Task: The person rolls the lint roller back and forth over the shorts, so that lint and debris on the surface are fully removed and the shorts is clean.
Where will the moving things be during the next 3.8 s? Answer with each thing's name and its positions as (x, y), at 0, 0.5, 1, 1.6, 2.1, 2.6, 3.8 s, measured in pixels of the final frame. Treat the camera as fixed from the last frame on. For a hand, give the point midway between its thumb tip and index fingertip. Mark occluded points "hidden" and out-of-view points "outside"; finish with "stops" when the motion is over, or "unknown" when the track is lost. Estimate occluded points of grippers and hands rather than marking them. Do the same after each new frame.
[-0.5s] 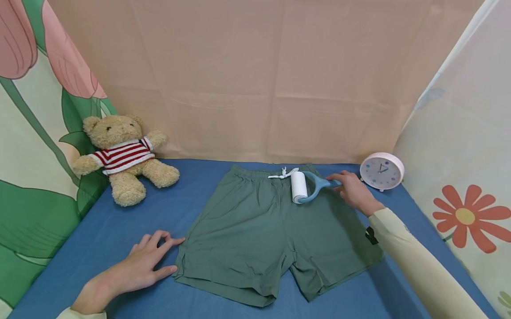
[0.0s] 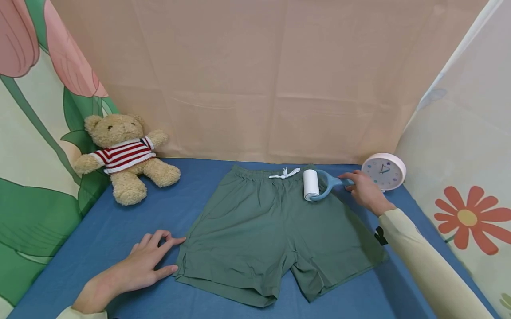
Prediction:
lint roller with blue handle: (323, 183) (331, 183) (347, 180) (311, 156) (261, 163) (238, 166) (244, 172)
right hand: (344, 184) (351, 185) (367, 181) (335, 162) (284, 166) (257, 166) (261, 171)

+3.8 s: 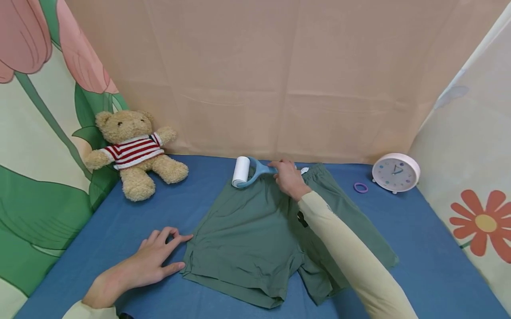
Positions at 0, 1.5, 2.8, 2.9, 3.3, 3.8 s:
lint roller with blue handle: (252, 171) (289, 173) (324, 169) (329, 171) (339, 172) (357, 174)
right hand: (269, 170) (307, 170) (343, 172) (348, 173) (359, 177) (376, 179)

